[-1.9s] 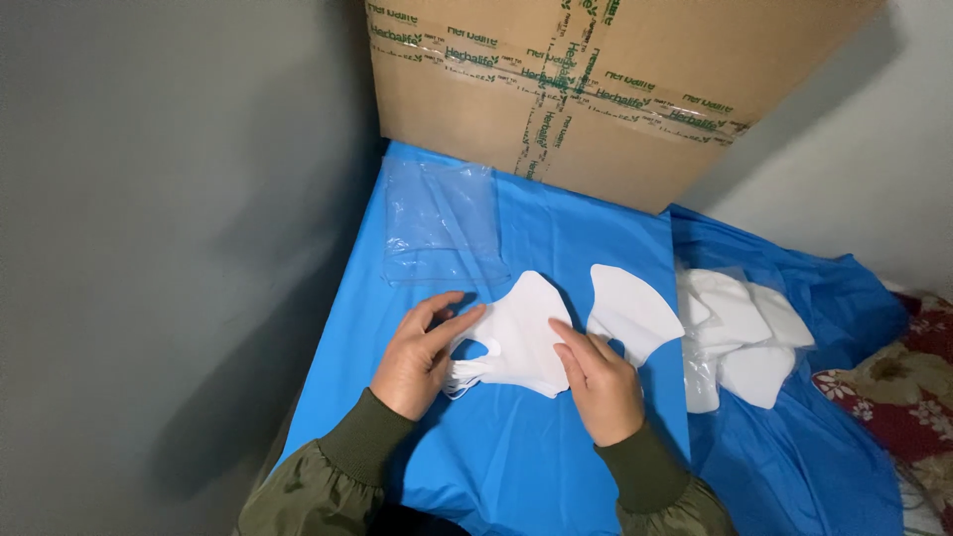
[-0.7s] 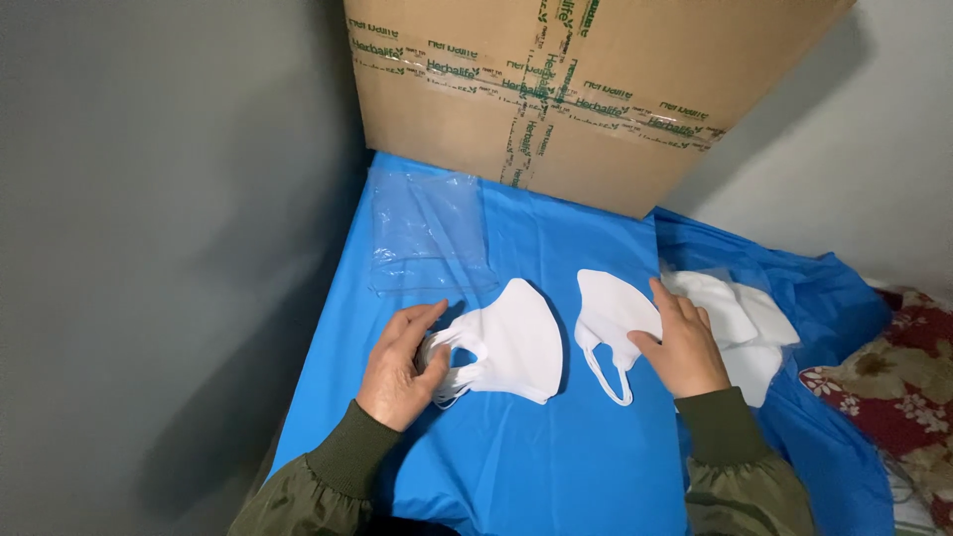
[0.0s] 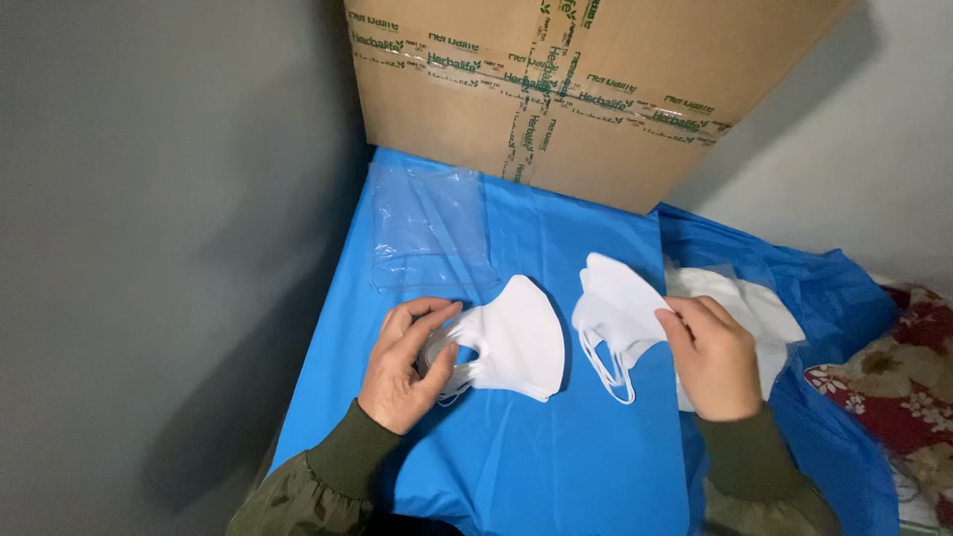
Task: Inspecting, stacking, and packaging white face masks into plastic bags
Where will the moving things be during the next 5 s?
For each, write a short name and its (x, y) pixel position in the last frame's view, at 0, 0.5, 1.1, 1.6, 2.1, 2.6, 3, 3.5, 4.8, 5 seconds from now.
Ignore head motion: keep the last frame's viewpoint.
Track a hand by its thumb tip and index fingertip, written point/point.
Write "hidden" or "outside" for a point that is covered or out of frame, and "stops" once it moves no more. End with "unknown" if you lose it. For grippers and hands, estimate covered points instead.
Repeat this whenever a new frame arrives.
white face mask: (622, 304) (549, 322) (538, 319) (513, 333) (509, 336) hidden hidden hidden hidden hidden
white face mask: (599, 325) (599, 325) (599, 325) (599, 325) (599, 325) (599, 325) (612, 313) (617, 317) (514, 337) (511, 338)
left hand: (452, 345)/(460, 307) (473, 330)/(478, 289) (449, 320)/(460, 293) (449, 350)/(460, 301) (448, 345)/(471, 319) (459, 350)/(463, 308) (456, 339)/(452, 300) (454, 337)/(452, 304) (453, 340)/(461, 302) (443, 341)/(460, 305)
right hand: (662, 312)/(661, 304) (597, 349)/(603, 296) (581, 345)/(594, 294) (555, 355)/(556, 316) (550, 359)/(549, 325) (605, 339)/(610, 308) (634, 322)/(659, 277) (653, 314)/(661, 304) (560, 353)/(566, 311) (555, 354)/(553, 325)

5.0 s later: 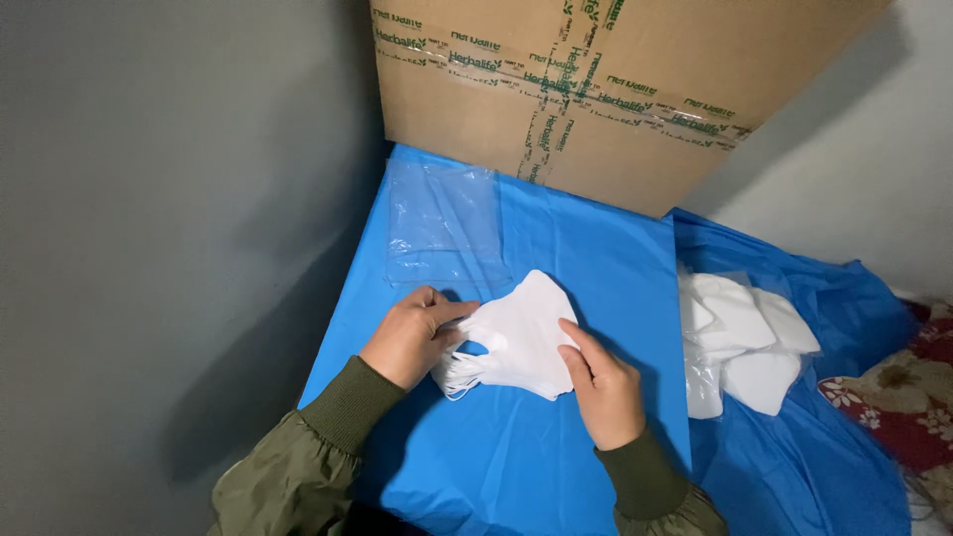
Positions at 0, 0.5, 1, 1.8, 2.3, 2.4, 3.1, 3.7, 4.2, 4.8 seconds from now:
stack of white face masks: (520, 342) (534, 342) (542, 347) (540, 366) (557, 435) (552, 490) (551, 477) (572, 498) (568, 487) (525, 456)
left hand: (453, 337)/(472, 302) (491, 339)/(471, 286) (532, 334)/(492, 313) (522, 341)/(507, 309) (530, 410)/(527, 368) (531, 445)/(505, 352) (533, 439)/(515, 394) (532, 434)/(504, 405) (523, 432)/(504, 419) (492, 430)/(483, 406)
right hand: (565, 354)/(564, 325) (566, 354)/(563, 325) (566, 355)/(563, 324) (566, 365)/(588, 317) (568, 412)/(579, 360) (570, 445)/(566, 398) (525, 444)/(555, 383) (527, 463)/(569, 384) (515, 456)/(558, 379) (500, 468)/(532, 388)

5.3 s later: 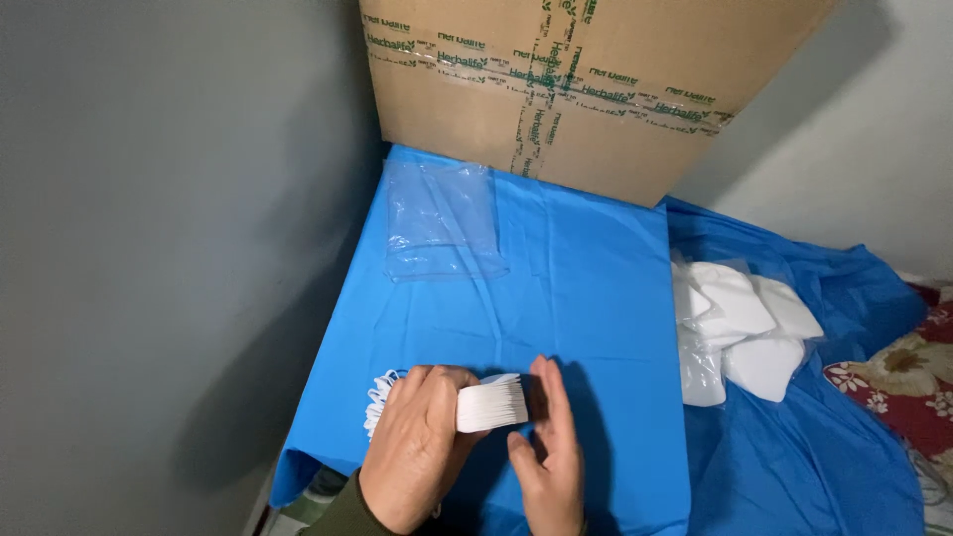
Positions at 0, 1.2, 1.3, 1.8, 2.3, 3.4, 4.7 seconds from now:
stack of white face masks: (487, 404) (466, 420) (473, 419) (499, 406) (493, 413) (466, 369) (455, 354)
clear plastic bag: (442, 220) (442, 220) (442, 220) (442, 220) (442, 220) (453, 243) (448, 257)
left hand: (492, 413)/(474, 390) (430, 468)/(411, 363) (464, 497)/(433, 348) (504, 422)/(482, 391) (445, 454)/(453, 378) (426, 270)/(430, 265) (432, 280)/(417, 283)
right hand: (515, 436)/(551, 367) (513, 428)/(514, 394) (513, 429)/(512, 396) (516, 437)/(564, 365) (532, 423)/(534, 386) (503, 368)/(507, 311) (488, 351)/(459, 336)

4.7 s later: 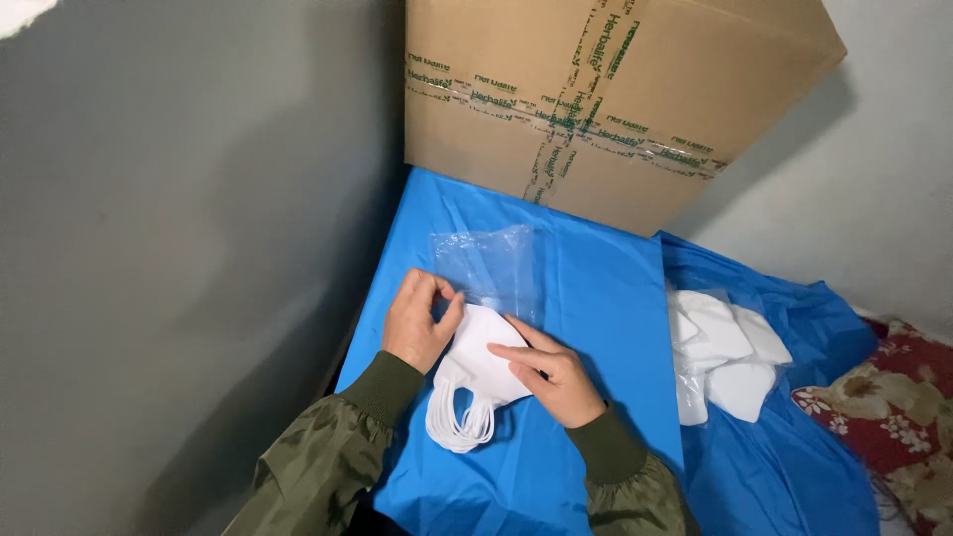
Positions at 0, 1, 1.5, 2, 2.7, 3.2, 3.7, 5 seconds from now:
stack of white face masks: (482, 365) (492, 343) (493, 346) (492, 344) (499, 339) (504, 323) (502, 319) (471, 279)
clear plastic bag: (487, 274) (502, 261) (499, 271) (499, 271) (503, 267) (507, 259) (504, 258) (477, 272)
left hand: (460, 295)/(445, 297) (457, 301)/(433, 266) (483, 334)/(472, 317) (480, 332)/(462, 302) (450, 347)/(448, 318) (464, 341)/(448, 293) (459, 341)/(466, 297) (434, 349)/(431, 297)
right hand: (512, 362)/(487, 348) (530, 352)/(521, 328) (531, 351)/(522, 328) (533, 358)/(500, 324) (518, 359)/(490, 325) (507, 348)/(490, 315) (517, 357)/(487, 308) (482, 324)/(459, 279)

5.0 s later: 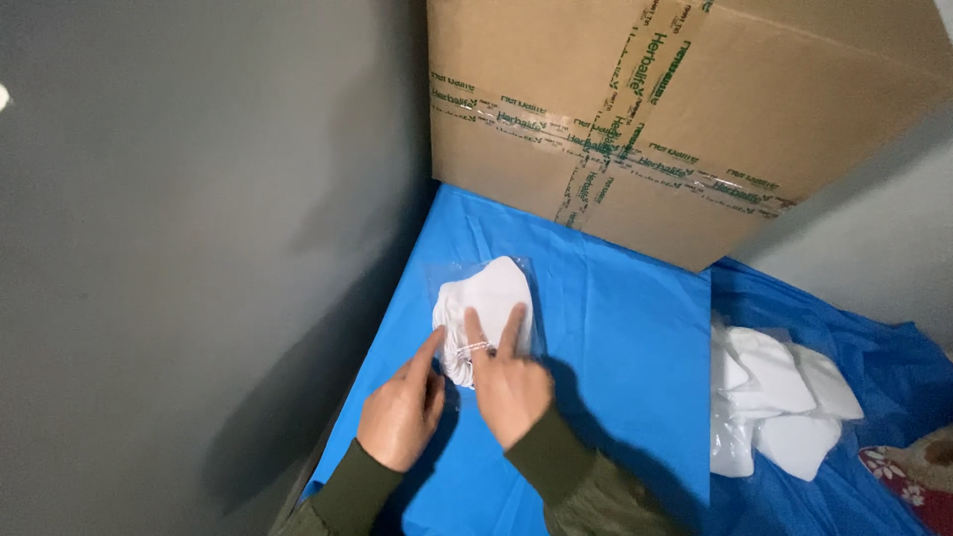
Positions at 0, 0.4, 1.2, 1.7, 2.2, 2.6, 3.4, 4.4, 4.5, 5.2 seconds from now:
stack of white face masks: (484, 313) (487, 308) (494, 304) (495, 300) (494, 300) (498, 296) (508, 322) (510, 326) (512, 325) (519, 342)
clear plastic bag: (484, 316) (487, 315) (493, 311) (492, 308) (491, 309) (495, 305) (507, 328) (509, 335) (511, 335) (515, 353)
left hand: (439, 386)/(439, 330) (485, 378)/(478, 365) (481, 354)/(473, 301) (474, 336)/(470, 300) (451, 340)/(459, 323) (467, 319)/(464, 305) (470, 376)/(485, 359) (479, 373)/(471, 309) (482, 373)/(470, 309) (486, 399)/(505, 352)
right hand: (493, 361)/(471, 312) (510, 384)/(490, 339) (492, 377)/(499, 337) (494, 368)/(499, 330) (505, 351)/(496, 319) (509, 333)/(496, 304) (528, 378)/(513, 343) (510, 411)/(500, 371) (510, 410)/(502, 370) (514, 490)/(511, 429)

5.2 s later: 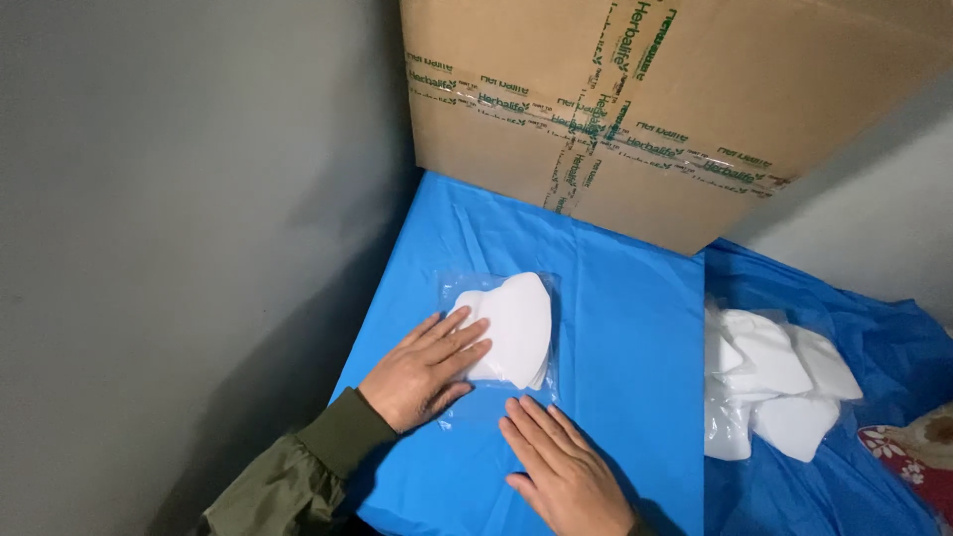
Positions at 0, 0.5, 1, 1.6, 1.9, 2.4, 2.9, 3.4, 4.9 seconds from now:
stack of white face masks: (505, 331) (509, 336) (506, 334) (503, 334) (503, 332) (505, 329) (534, 400) (679, 443) (781, 431)
clear plastic bag: (500, 342) (504, 351) (503, 346) (501, 341) (502, 331) (505, 329) (529, 397) (676, 438) (779, 429)
left hand: (472, 390)/(490, 342) (486, 393)/(496, 348) (477, 380)/(457, 373) (479, 473)/(479, 381) (466, 384)/(467, 376) (470, 370)/(440, 298) (504, 443)/(517, 382) (563, 482)/(554, 406) (473, 457)/(487, 436)
right hand: (504, 480)/(499, 418) (533, 460)/(520, 425) (547, 436)/(523, 396) (550, 411)/(542, 396) (553, 374)/(546, 371) (544, 368)/(545, 370) (594, 418)/(627, 353) (704, 480)/(736, 429) unknown

